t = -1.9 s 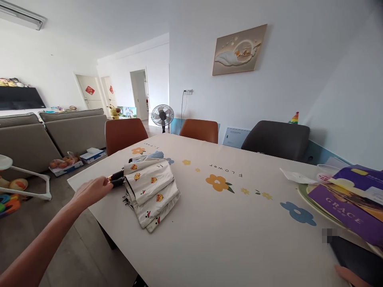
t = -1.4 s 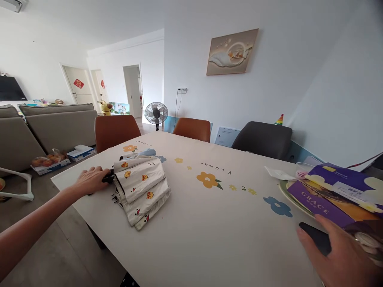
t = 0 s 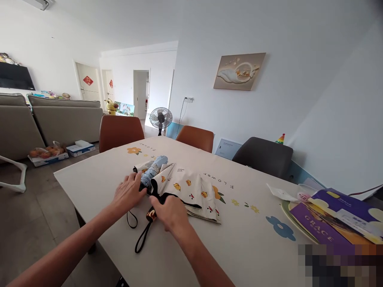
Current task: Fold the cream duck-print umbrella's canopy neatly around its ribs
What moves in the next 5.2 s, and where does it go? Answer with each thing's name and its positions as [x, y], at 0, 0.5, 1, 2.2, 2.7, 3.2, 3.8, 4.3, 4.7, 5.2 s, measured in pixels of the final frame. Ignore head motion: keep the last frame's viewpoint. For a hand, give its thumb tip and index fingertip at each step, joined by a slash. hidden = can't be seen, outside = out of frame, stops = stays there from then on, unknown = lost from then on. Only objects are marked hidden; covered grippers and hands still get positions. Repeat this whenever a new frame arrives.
cream duck-print umbrella: [183, 194] [195, 199] [214, 213] [214, 212] [214, 211] [213, 212] [215, 211] [227, 216] [228, 221] [226, 220]
folded light blue umbrella: [152, 171] [121, 162] [142, 160] stops
left hand: [145, 188]/[145, 175] [114, 175]/[114, 168] [145, 179]/[148, 168] [203, 213]/[214, 220] [203, 220]/[214, 216] [203, 223]/[211, 218] [207, 220]/[215, 219] [211, 229]/[226, 232] [217, 224]/[224, 218] [201, 180]/[201, 183]
right hand: [154, 199]/[160, 212] [203, 230]/[204, 237] [224, 252]/[227, 251] [219, 257]/[225, 251] [229, 246]/[228, 249] [257, 235]/[255, 255] [268, 234]/[268, 242] [308, 230]/[294, 222] [258, 227]/[256, 217] [254, 219]/[239, 217]

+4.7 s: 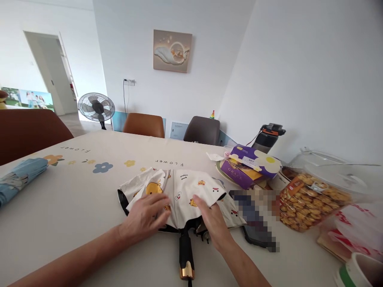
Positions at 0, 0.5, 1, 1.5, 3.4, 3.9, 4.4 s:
left hand: [165, 209]/[171, 199] [147, 169]/[149, 172] [146, 166]/[149, 165] [168, 199]/[175, 193] [157, 181]/[156, 181] [158, 189]/[164, 183] [161, 189]/[163, 182]
right hand: [197, 194]/[197, 184] [191, 191]/[183, 192] [147, 216]/[154, 189] [162, 222]/[159, 226] [137, 227]/[139, 212] [215, 183]/[209, 181] [219, 188]/[222, 195]

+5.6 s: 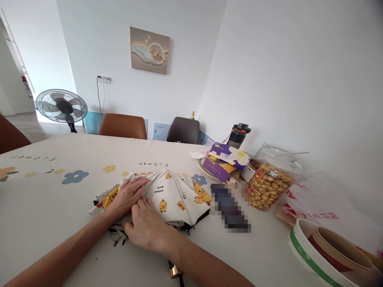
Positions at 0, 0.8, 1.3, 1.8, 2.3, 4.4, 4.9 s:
cream duck-print umbrella: [162, 203] [159, 203] [158, 200] [158, 201] [160, 203] [153, 207] [154, 204]
left hand: [142, 187]/[148, 181] [151, 195]/[154, 194] [170, 219]/[169, 213] [160, 206]/[160, 207] [160, 205]/[164, 194] [153, 187]/[156, 185] [145, 196]/[151, 178]
right hand: [127, 222]/[131, 209] [160, 172]/[155, 172] [156, 168]/[157, 170] [145, 172]/[146, 176] unknown

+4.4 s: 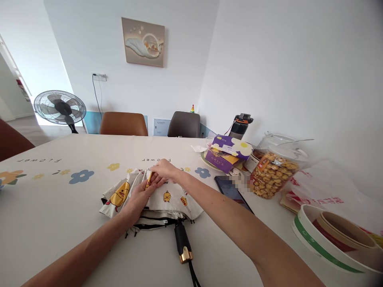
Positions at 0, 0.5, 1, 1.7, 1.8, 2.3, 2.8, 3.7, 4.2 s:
cream duck-print umbrella: [160, 201] [161, 199] [159, 201] [156, 198] [156, 198] [153, 194] [179, 168] [167, 186] [171, 197]
left hand: [159, 182]/[161, 181] [152, 191]/[156, 174] [151, 193]/[163, 181] [150, 192]/[152, 180] [150, 192]/[151, 180] [150, 192]/[151, 178] [165, 198]/[169, 199] [157, 199]/[157, 210] [177, 181]/[182, 178]
right hand: [151, 172]/[152, 176] [184, 176]/[186, 179] [180, 230]/[191, 247] [181, 207]/[168, 220] [183, 199]/[169, 214] [177, 195]/[170, 211] [184, 190]/[180, 208] [168, 208]/[167, 211] [164, 217]/[164, 217]

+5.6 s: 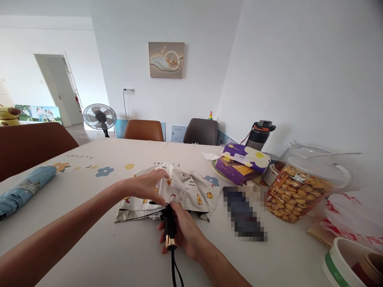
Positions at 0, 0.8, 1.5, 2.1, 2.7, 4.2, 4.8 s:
cream duck-print umbrella: [171, 195] [171, 192] [171, 193] [168, 193] [168, 197] [161, 194] [160, 194]
left hand: [164, 202]/[170, 180] [152, 186]/[155, 184] [150, 194]/[154, 197] [154, 206]/[165, 202] [174, 171]/[173, 168] [148, 200]/[154, 204] [143, 202]/[150, 206]
right hand: [173, 202]/[166, 213] [170, 205]/[167, 214] [169, 205]/[167, 214] [172, 197]/[165, 215] [169, 202]/[169, 214] [167, 208]/[164, 219] [161, 205]/[160, 216]

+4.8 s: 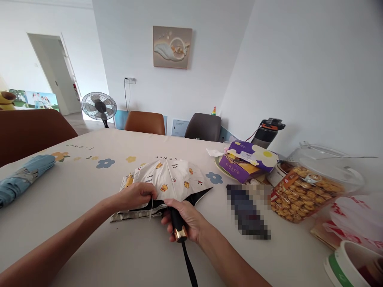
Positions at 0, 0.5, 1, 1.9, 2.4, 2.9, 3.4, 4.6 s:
cream duck-print umbrella: [165, 190] [162, 193] [157, 192] [164, 197] [160, 195] [162, 194] [165, 193] [162, 195]
left hand: [147, 197]/[153, 201] [131, 203]/[137, 209] [203, 211]/[215, 193] [186, 174]/[197, 170] [128, 192]/[139, 189] [138, 194]/[142, 193] [138, 202]/[149, 192] [148, 177]/[148, 173]
right hand: [166, 201]/[165, 212] [158, 218]/[155, 222] [155, 218]/[154, 218] [156, 219]/[159, 219] [159, 221]/[159, 223] [163, 215]/[162, 219] [161, 215]/[163, 219] [163, 212]/[160, 221]

